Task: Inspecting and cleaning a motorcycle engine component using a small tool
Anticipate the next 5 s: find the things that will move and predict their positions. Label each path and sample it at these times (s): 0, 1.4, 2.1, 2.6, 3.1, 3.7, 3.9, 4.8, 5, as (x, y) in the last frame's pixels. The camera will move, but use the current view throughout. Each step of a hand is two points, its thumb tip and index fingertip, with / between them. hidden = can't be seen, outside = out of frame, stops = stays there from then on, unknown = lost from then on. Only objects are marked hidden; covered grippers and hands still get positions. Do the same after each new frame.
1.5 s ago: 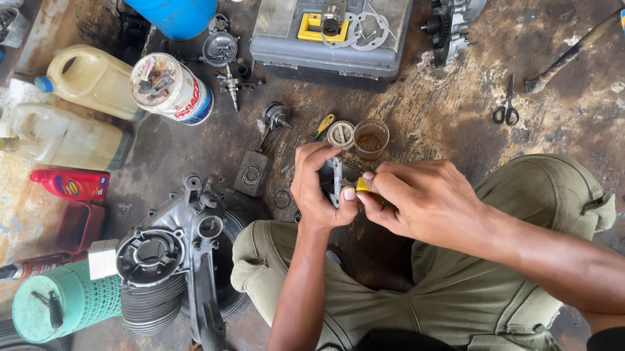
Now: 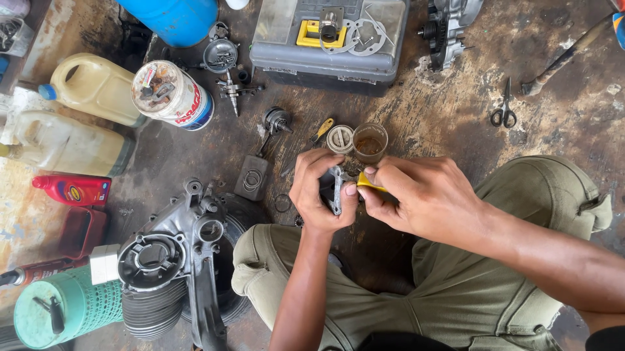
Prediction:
metal reed valve block: (334, 189) (340, 195) (343, 213) (339, 213) (357, 200) (351, 187) stops
yellow utility knife: (368, 180) (396, 159) (394, 181) (386, 185) (376, 184) (382, 174) (376, 176) (373, 180) (374, 181)
left hand: (351, 183)/(342, 158) (357, 208)/(352, 164) (328, 216)/(349, 184) (321, 218)/(336, 196) (345, 206)/(361, 149) (342, 213)/(351, 161) (340, 209)/(352, 161) (348, 203)/(360, 174) (349, 202)/(359, 176)
right hand: (369, 179)/(384, 184) (386, 160)/(380, 151) (376, 185)/(365, 173) (363, 197)/(361, 185) (377, 191)/(370, 185) (377, 183)/(379, 173) (377, 181)/(379, 177) (375, 180)/(382, 180) (376, 183)/(382, 183)

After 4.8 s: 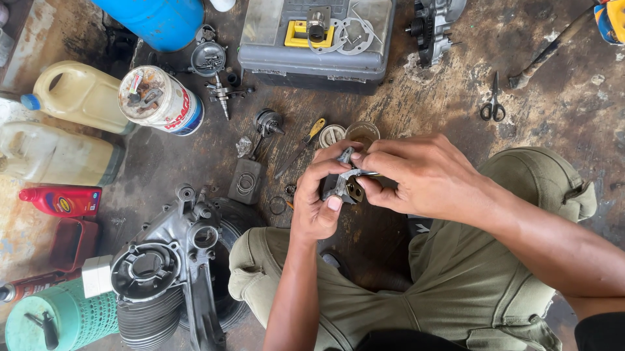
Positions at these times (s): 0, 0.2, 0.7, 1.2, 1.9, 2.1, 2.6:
yellow utility knife: (365, 174) (366, 175) (360, 171) (359, 172) (407, 143) (406, 132) (394, 172)
left hand: (341, 197)/(352, 168) (342, 196)/(352, 170) (345, 195)/(355, 167) (345, 196)/(353, 166) (329, 202)/(341, 153) (323, 191)/(314, 144) (359, 205)/(301, 196)
right hand: (367, 174)/(374, 173) (368, 176)/(375, 176) (370, 169)/(381, 177) (367, 168)/(382, 178) (390, 142)/(394, 135) (392, 137)/(391, 121) (362, 183)/(382, 160)

